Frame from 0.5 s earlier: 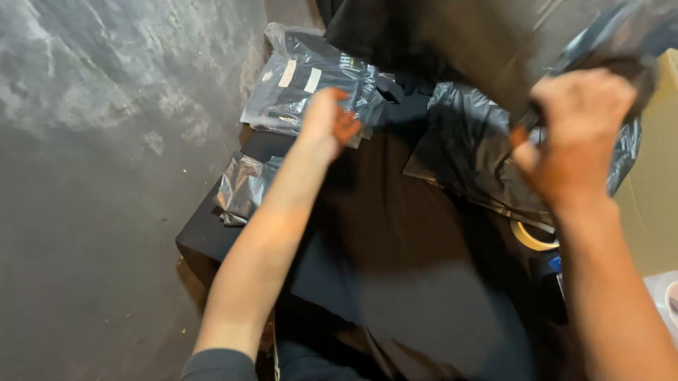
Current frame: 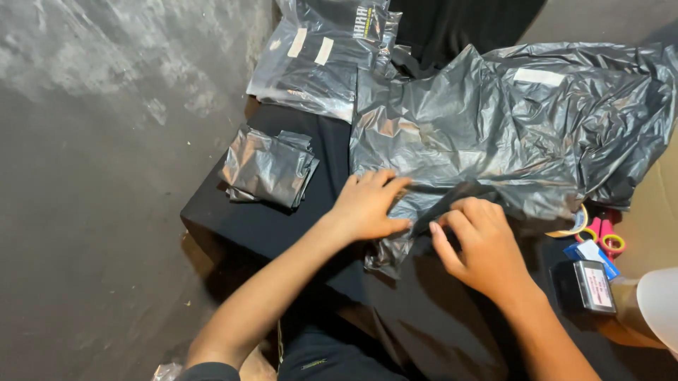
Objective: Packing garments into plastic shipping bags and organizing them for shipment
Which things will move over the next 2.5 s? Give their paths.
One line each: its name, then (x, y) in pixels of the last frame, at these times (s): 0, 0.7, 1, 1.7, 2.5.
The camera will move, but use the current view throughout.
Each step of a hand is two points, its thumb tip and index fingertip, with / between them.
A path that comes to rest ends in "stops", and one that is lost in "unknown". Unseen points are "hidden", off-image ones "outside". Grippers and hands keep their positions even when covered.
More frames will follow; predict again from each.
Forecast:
black plastic shipping bag: (450, 153) (436, 138) (445, 149) (490, 223) (448, 214)
dark garment in clear plastic sleeve: hidden hidden hidden (533, 161) (586, 104)
left hand: (408, 225)/(409, 180) (450, 204)/(440, 197) (396, 197)/(402, 161) (397, 209)/(416, 171) (395, 248)/(409, 231)
right hand: (435, 231)/(443, 224) (450, 183)/(455, 155) (450, 202)/(449, 170) (633, 142)/(619, 125) (654, 85)/(644, 81)

